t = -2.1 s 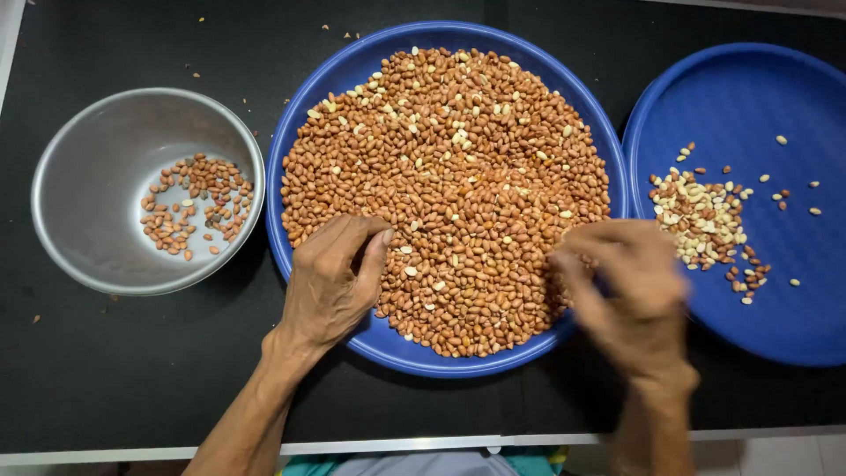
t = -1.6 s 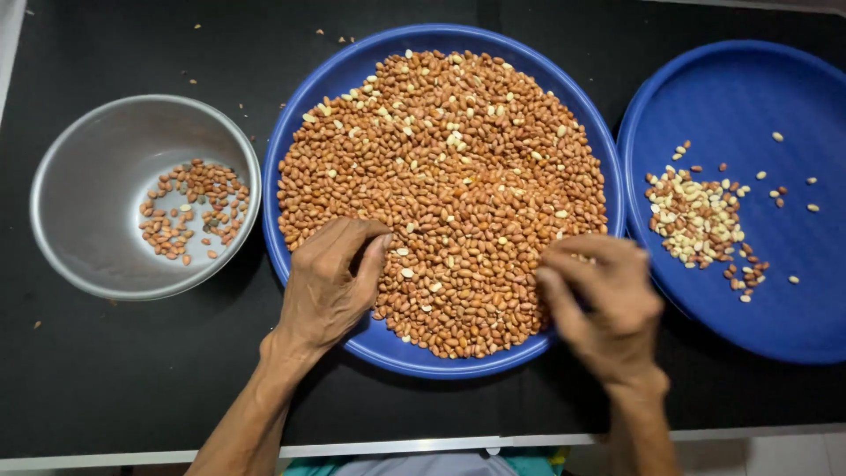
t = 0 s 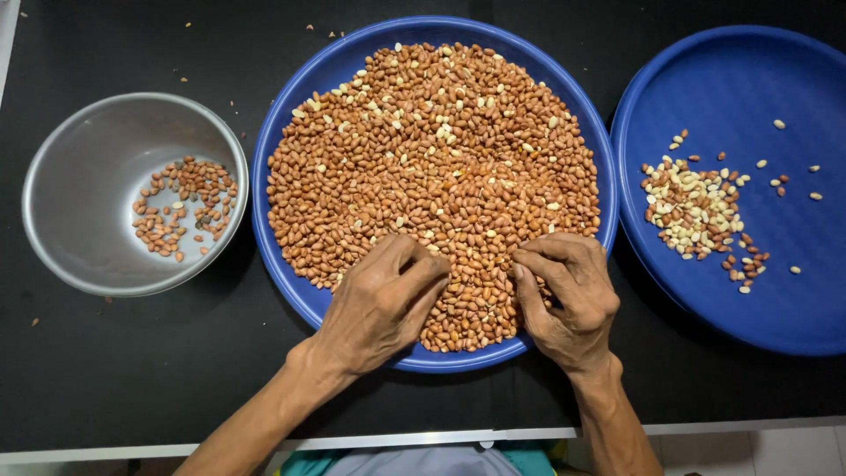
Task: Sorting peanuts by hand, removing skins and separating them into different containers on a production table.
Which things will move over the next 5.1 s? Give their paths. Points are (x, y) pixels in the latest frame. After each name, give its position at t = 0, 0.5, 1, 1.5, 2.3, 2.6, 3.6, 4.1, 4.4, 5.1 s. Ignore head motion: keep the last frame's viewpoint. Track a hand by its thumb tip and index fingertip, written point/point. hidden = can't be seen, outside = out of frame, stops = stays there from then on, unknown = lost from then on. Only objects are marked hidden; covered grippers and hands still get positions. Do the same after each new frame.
left hand: (445, 277)/(454, 271) (416, 262)/(426, 260) (259, 212)/(265, 205) (368, 247)/(372, 244) (388, 264)/(388, 267) (438, 309)/(434, 304) (236, 210)/(231, 203) (346, 248)/(356, 240) stops
right hand: (517, 261)/(514, 258) (518, 260)/(516, 258) (516, 260)/(513, 254) (414, 283)/(415, 281) (728, 211)/(750, 202) (572, 255)/(578, 244) (477, 291)/(486, 272) (395, 269)/(386, 267) (411, 278)/(392, 283) (520, 254)/(524, 227)

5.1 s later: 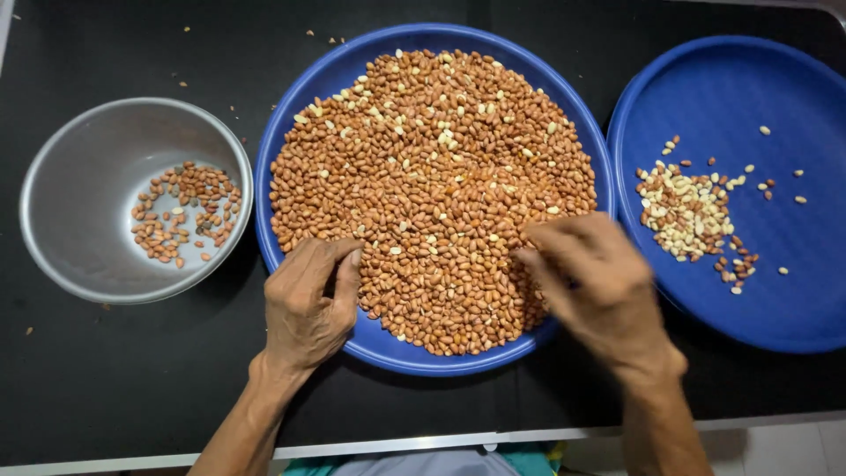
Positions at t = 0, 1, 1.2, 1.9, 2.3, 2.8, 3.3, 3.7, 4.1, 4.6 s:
right hand: (523, 257)/(526, 230) (632, 228)/(636, 214) (706, 218)/(724, 202) (437, 258)/(411, 242) (473, 258)/(469, 262) (529, 273)/(522, 254) (476, 262)/(474, 256) (566, 252)/(560, 230) (589, 271)/(597, 248) (520, 281)/(516, 272)

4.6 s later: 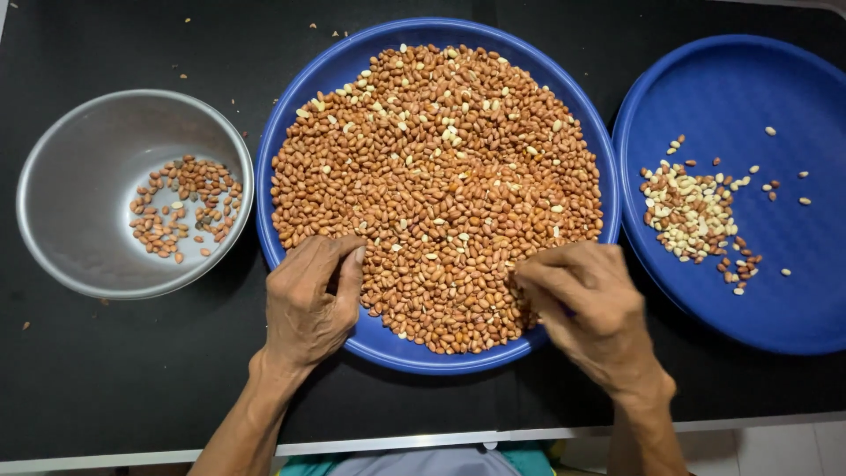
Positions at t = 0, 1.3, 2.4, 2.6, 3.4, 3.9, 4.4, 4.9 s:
left hand: (356, 251)/(364, 245) (502, 323)/(495, 325) (472, 301)/(474, 310) (465, 292)/(465, 289) (513, 287)/(506, 300) (366, 255)/(373, 253) (390, 270)/(420, 243) (510, 283)/(518, 284)
right hand: (524, 280)/(521, 271) (554, 260)/(554, 255) stops

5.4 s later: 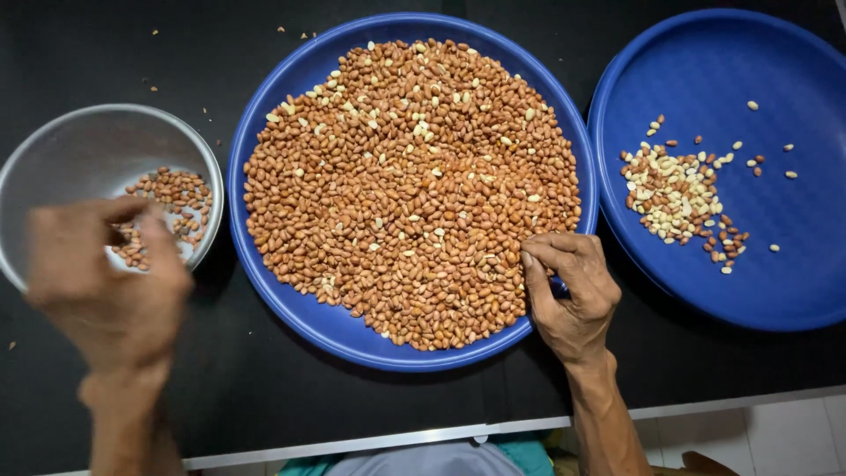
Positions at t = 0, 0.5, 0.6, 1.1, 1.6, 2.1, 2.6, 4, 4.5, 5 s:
left hand: (143, 215)/(140, 209) (483, 277)/(467, 282) (479, 272)/(471, 277) (395, 268)/(398, 252) (165, 222)/(174, 215) (340, 234)/(345, 225) (352, 220)/(359, 215) (344, 223)/(349, 226) (347, 225)/(354, 230) (345, 225)/(348, 227)
right hand: (527, 251)/(527, 247) (528, 250)/(525, 247) (529, 250)/(526, 247) (527, 249)/(527, 245) (525, 250)/(524, 246) (503, 221)/(501, 209) (463, 219)/(452, 214) (436, 227)/(436, 224) (524, 213)/(527, 200) (703, 208)/(703, 197)

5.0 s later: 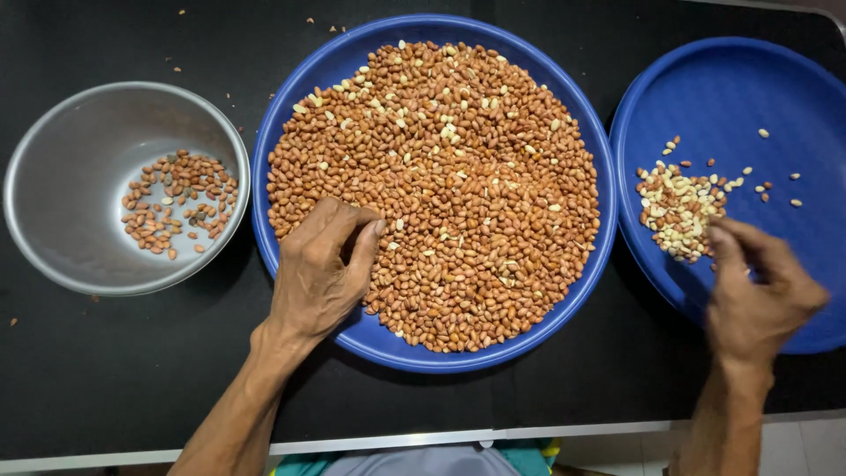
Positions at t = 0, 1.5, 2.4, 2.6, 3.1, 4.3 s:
left hand: (376, 221)/(378, 224) (463, 291)/(457, 286) (429, 269)/(438, 266) (285, 213)/(297, 216) (288, 221)/(298, 209) (297, 226)/(306, 219)
right hand: (720, 228)/(722, 218) (520, 285)/(524, 277) (531, 278)/(529, 275) (532, 279)/(531, 275) (430, 332)/(427, 311) (446, 284)/(448, 260)

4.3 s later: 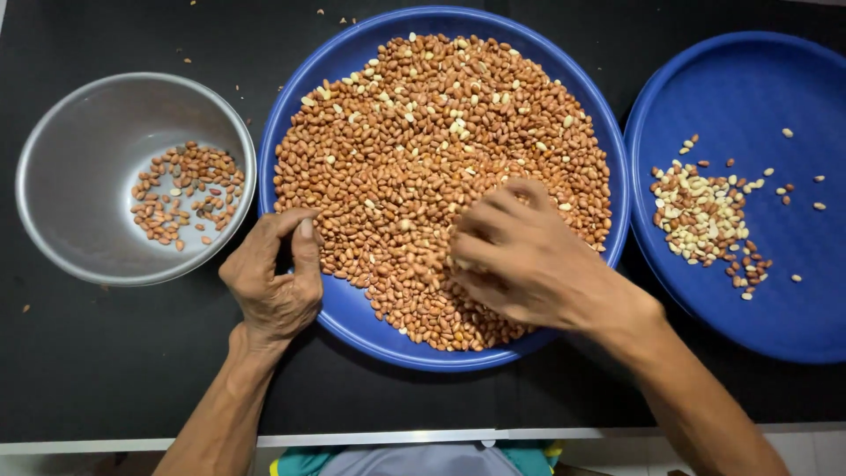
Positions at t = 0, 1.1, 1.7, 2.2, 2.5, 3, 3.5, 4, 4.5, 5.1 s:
left hand: (304, 220)/(313, 213) (369, 235)/(379, 228) (374, 233)/(381, 230) (373, 234)/(379, 231) (373, 234)/(379, 230) (374, 234)/(379, 231) (377, 233)/(382, 232) (388, 238)/(389, 234) (475, 254)/(481, 245) (460, 226)/(464, 220)
right hand: (453, 282)/(456, 258) (524, 237)/(522, 226) (704, 213)/(710, 207) (463, 317)/(459, 295) (440, 290)/(430, 286) (582, 279)/(578, 278) (633, 253)/(650, 231) (534, 267)/(536, 254) (544, 255)/(544, 249) (546, 254)/(545, 247)

